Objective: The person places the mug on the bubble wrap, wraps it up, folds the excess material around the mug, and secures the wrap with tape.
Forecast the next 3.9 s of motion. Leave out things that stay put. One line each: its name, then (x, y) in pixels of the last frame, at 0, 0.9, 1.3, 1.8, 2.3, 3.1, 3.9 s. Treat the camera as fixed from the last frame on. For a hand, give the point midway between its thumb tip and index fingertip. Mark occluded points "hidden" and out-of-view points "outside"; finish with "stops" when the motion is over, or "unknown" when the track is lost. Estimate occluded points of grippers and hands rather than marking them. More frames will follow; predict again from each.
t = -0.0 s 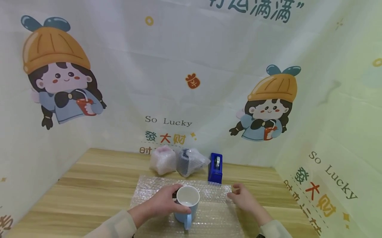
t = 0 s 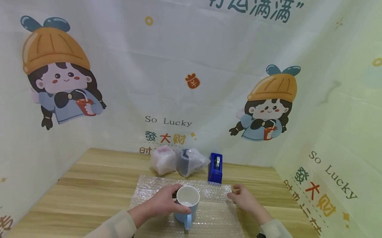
bubble wrap sheet: (184, 210) (184, 211) (181, 212) (177, 214) (175, 216) (173, 216) (169, 211)
left hand: (185, 196) (185, 196) (185, 196) (186, 195) (186, 195) (179, 190) (145, 180)
right hand: (223, 186) (213, 186) (202, 191) (190, 193) (190, 192) (193, 196) (194, 195)

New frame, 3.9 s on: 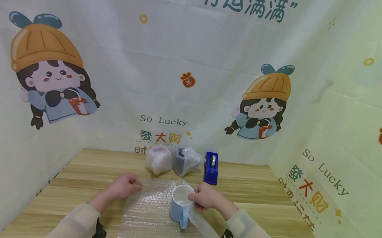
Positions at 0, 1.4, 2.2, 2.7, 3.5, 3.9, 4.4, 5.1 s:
bubble wrap sheet: (164, 211) (182, 212) (182, 212) (184, 211) (186, 210) (186, 210) (187, 208) (186, 206)
left hand: (141, 180) (172, 195) (172, 198) (173, 197) (176, 194) stops
right hand: (190, 194) (190, 194) (188, 194) (186, 187) (188, 183) (188, 183) (181, 223) (178, 213)

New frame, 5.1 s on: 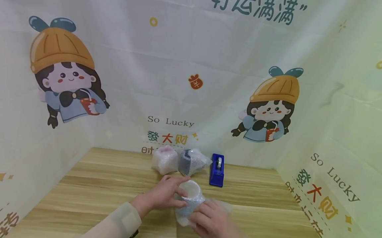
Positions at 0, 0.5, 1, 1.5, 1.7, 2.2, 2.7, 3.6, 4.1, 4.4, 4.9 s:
left hand: (183, 196) (182, 194) (180, 193) (185, 185) (185, 188) (184, 192) (183, 192) (181, 185) (181, 179) (182, 183) (183, 186)
right hand: (184, 213) (186, 178) (186, 177) (189, 178) (191, 176) (191, 187) (192, 187) (192, 191) (187, 192) stops

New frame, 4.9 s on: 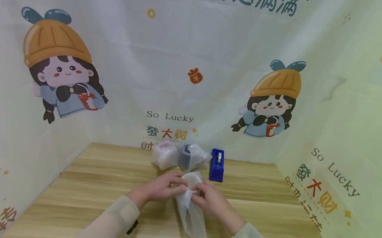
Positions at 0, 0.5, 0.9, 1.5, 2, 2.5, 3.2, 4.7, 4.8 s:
bubble wrap sheet: (190, 202) (191, 201) (189, 199) (188, 196) stops
left hand: (183, 181) (183, 182) (183, 182) (183, 185) (183, 183) (184, 185) (186, 186) (185, 174) (185, 174)
right hand: (186, 189) (199, 208) (189, 225) (187, 201) (187, 180) (191, 186) (192, 182) (189, 176) (189, 175)

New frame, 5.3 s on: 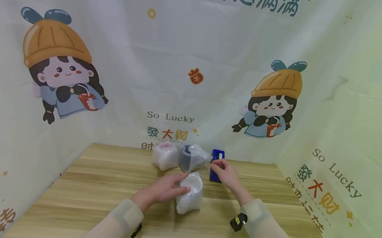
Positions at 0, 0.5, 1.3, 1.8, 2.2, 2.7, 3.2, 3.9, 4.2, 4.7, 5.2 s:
strip of clear tape: hidden hidden (220, 160) (220, 162) (219, 165) (218, 170) (217, 176) (216, 178) (216, 179) stops
right hand: (206, 161) (214, 163) (213, 160) (212, 163) (211, 168) (211, 173) (210, 179) unknown

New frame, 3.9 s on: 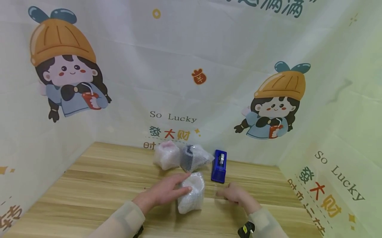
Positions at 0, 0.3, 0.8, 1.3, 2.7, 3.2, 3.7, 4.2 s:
strip of clear tape: (218, 178) (218, 179) (217, 180) (217, 181) (212, 178) (196, 172) (192, 172) (194, 178)

